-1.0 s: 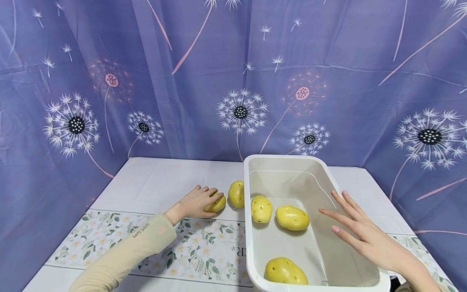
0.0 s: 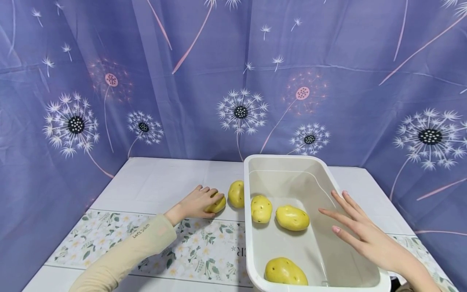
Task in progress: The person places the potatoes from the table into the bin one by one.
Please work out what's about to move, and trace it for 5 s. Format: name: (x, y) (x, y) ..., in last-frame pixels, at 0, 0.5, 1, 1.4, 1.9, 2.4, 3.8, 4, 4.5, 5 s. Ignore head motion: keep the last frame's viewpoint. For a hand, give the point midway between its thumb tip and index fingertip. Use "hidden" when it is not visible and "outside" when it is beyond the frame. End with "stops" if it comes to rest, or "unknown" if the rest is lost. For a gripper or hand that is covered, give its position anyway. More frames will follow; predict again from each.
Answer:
yellow potato: (214, 203) (213, 204) (212, 204) (214, 206) (215, 205) (217, 203) (231, 196) (233, 196) (239, 201) (248, 204)
left hand: (222, 205) (221, 207) (220, 208) (222, 209) (221, 208) (224, 206) (236, 203) (238, 203) (243, 208) (252, 211)

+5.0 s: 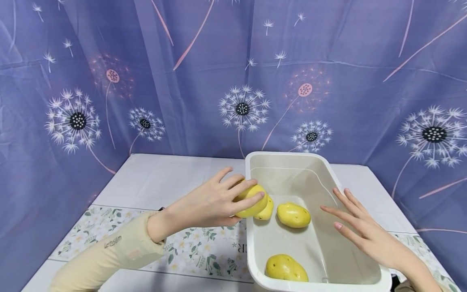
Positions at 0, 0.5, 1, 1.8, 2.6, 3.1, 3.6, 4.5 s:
yellow potato: (250, 201) (262, 204) (271, 203) (281, 200) (286, 193) (284, 186) (286, 182) (287, 181)
left hand: (253, 208) (265, 209) (276, 209) (285, 206) (290, 200) (289, 192) (291, 188) (292, 187)

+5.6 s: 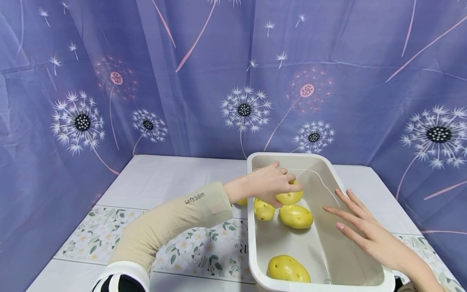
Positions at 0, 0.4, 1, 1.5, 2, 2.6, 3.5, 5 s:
yellow potato: (289, 192) (289, 197) (286, 189) (285, 186) (299, 196) stops
left hand: (294, 198) (294, 202) (291, 194) (290, 189) (290, 184) (284, 185) (269, 190) (246, 191)

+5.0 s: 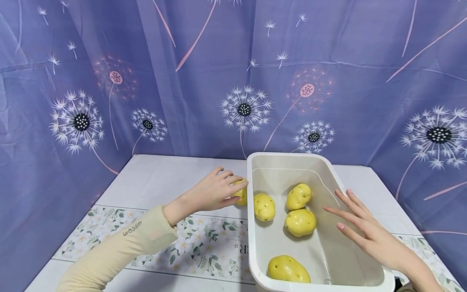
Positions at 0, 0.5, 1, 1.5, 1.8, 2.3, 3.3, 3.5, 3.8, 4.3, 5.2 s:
left hand: (246, 191) (239, 187) (236, 181) (241, 183) (242, 188) (245, 191) (247, 194) (246, 195) (244, 195) (243, 196) (236, 196)

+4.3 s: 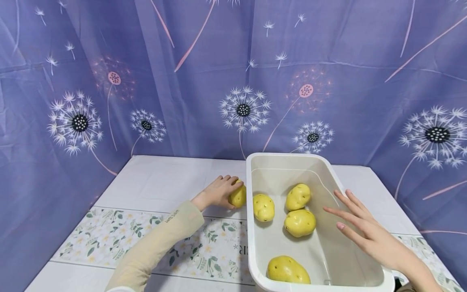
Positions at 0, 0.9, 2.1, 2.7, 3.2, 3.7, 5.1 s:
yellow potato: (237, 194) (231, 194) (226, 189) (227, 184) (229, 179) (234, 177) (263, 168)
left hand: (242, 197) (236, 197) (230, 192) (232, 188) (234, 183) (239, 181) (267, 173)

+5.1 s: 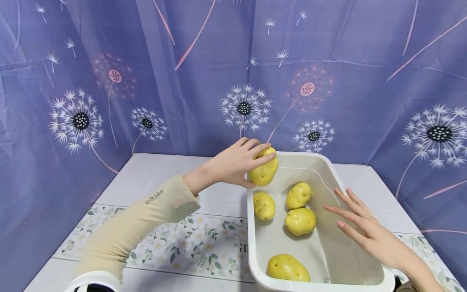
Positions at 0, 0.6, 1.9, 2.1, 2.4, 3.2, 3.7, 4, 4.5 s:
yellow potato: (263, 167) (270, 168) (280, 171) (280, 171) (283, 172) (279, 195) stops
left hand: (268, 172) (275, 173) (284, 176) (284, 175) (286, 176) (288, 175) (286, 177) (283, 179) (279, 181)

